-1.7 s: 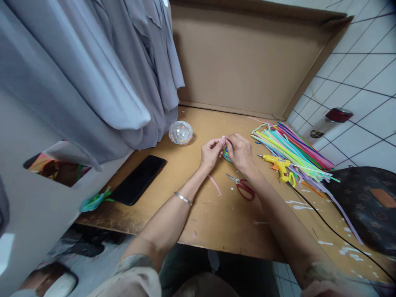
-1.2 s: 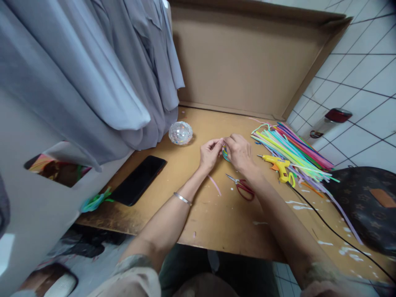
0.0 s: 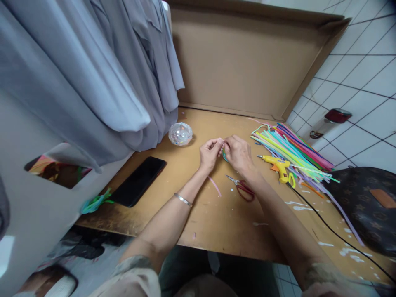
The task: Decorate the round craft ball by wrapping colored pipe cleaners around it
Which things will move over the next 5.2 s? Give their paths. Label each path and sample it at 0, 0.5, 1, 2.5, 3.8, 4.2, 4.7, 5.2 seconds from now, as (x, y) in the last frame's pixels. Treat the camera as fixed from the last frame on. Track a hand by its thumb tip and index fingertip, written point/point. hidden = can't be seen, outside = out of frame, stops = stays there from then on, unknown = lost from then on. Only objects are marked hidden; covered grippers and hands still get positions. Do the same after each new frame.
right hand: (226, 143)/(223, 147) (226, 144)/(223, 147) (228, 141)/(221, 144) (228, 142)/(222, 137) (225, 145)/(224, 148) stops

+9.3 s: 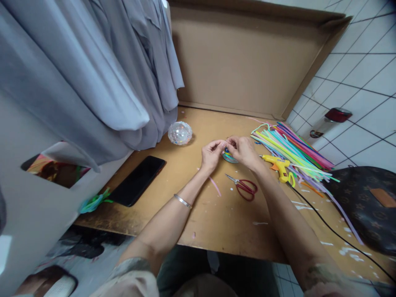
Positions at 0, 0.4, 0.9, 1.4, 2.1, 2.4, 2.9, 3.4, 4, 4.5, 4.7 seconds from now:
right hand: (226, 145)/(225, 148) (226, 144)/(224, 145) (227, 142)/(227, 141) (227, 143)/(231, 138) (226, 140)/(231, 137) (228, 138)/(228, 138) (228, 139)/(225, 140) (223, 135)/(224, 143) (221, 142)/(224, 146) stops

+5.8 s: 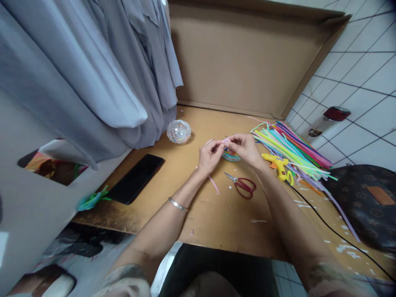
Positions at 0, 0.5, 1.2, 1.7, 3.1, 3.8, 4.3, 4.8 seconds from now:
left hand: (226, 144)/(225, 147) (229, 146)/(226, 142) (226, 142)/(225, 147) (224, 141)/(222, 145) (224, 142)/(225, 147) (226, 142)/(224, 138) (223, 145)/(223, 146) (222, 145)/(222, 146)

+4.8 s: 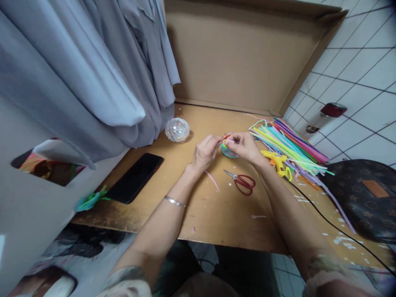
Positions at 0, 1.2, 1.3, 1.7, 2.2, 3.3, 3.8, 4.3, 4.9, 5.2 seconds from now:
left hand: (222, 143)/(222, 144) (227, 139)/(227, 142) (228, 141)/(228, 143) (227, 145)/(229, 145) (230, 145)/(226, 140) (231, 141)/(225, 140) (224, 143)/(229, 141) stops
right hand: (226, 143)/(227, 148) (224, 140)/(225, 145) (226, 141)/(226, 145) (226, 141)/(227, 147) (229, 139)/(229, 141) (229, 137)/(229, 139) (228, 136)/(230, 139) (230, 137)/(230, 140) (228, 139)/(230, 141) (227, 141)/(230, 145)

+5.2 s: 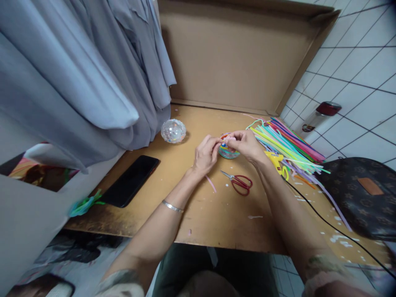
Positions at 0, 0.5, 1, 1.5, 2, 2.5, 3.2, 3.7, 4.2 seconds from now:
small twisted pink pipe cleaner: (228, 140) (227, 142) (227, 141) (227, 139) (229, 140) (223, 138) (221, 140) stops
right hand: (222, 142)/(226, 146) (224, 144)/(225, 148) (222, 143)/(224, 147) (224, 141)/(224, 144) (224, 142)/(226, 144) (221, 140)/(222, 141) (217, 135)/(221, 139) (218, 136)/(222, 139) (218, 138)/(222, 143)

